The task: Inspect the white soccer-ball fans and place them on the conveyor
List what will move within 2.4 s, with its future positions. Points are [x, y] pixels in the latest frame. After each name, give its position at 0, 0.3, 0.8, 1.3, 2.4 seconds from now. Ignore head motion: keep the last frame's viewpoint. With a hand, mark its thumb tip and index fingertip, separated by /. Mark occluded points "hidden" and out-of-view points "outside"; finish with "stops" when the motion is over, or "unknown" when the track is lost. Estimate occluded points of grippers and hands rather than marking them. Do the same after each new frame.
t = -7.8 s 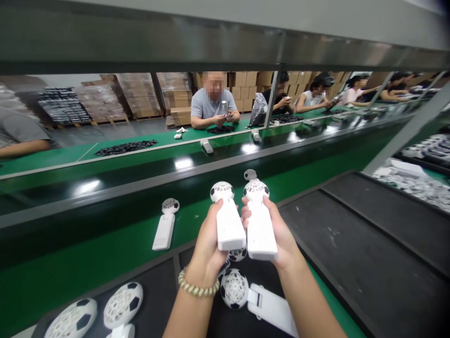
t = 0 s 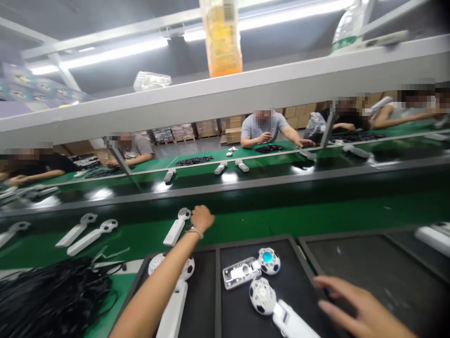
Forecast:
white soccer-ball fan: [281, 315] [277, 309] [332, 239] [316, 236] outside
white soccer-ball fan: [177, 227] [186, 225] [243, 207] [279, 222] [295, 236]
left hand: [217, 212]/[212, 208] [193, 217]/[190, 217] [241, 198]/[245, 197] [267, 213]/[277, 214] [292, 232]/[290, 224]
right hand: [318, 312]/[306, 285] outside/[281, 303] [339, 234]/[325, 227] [317, 226]/[304, 223] outside

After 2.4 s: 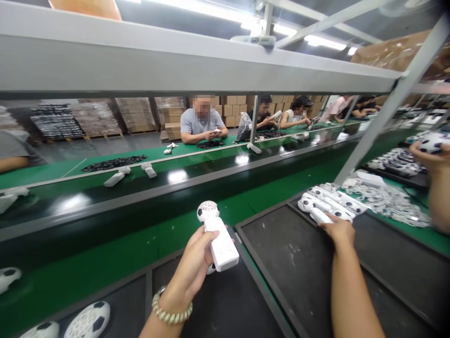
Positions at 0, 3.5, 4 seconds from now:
right hand: [320, 221]/[325, 217] [222, 246]/[219, 259] [228, 237]/[220, 251]

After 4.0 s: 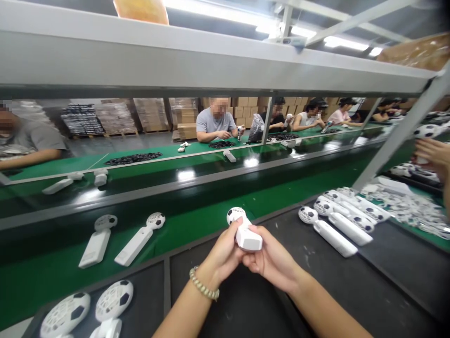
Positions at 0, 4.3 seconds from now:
white soccer-ball fan: [97, 242] [216, 256]
left hand: [243, 219]/[249, 230] [229, 235]/[232, 232]

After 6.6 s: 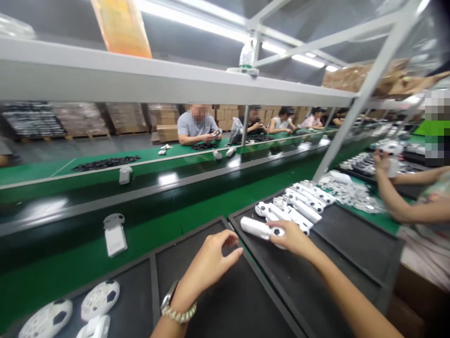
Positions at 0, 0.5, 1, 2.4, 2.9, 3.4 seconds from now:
white soccer-ball fan: [115, 236] [115, 236] [115, 236] [145, 213] [150, 215] [226, 242]
left hand: [241, 250]/[241, 244] [231, 254]/[230, 247] [221, 245]/[220, 236] [168, 201]/[173, 201] [167, 203]/[177, 200] [244, 238]/[240, 228]
right hand: [271, 238]/[264, 227] [270, 236]/[279, 222] [270, 236]/[277, 224] [303, 223]/[306, 220] [273, 208]/[275, 202] [228, 220]/[222, 217]

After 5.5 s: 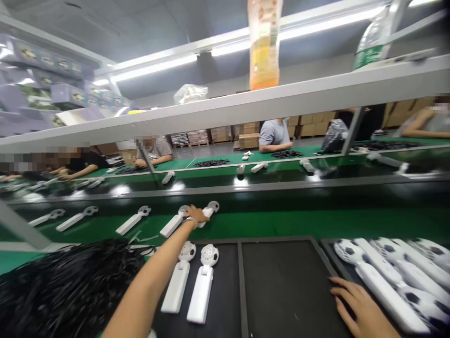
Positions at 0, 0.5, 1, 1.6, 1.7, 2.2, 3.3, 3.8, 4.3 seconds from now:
white soccer-ball fan: [207, 213] [230, 218] [283, 230] [396, 213] [369, 194] [360, 207] [415, 228] [422, 240] [438, 251]
white soccer-ball fan: [174, 222] [198, 218] [228, 215] [383, 249] [376, 238] [395, 233] hidden hidden hidden
right hand: [335, 299]/[329, 292] [341, 293]/[330, 289] [330, 267]/[324, 258] [393, 225]/[367, 225] [391, 214]/[371, 217] [386, 224]/[370, 217] unknown

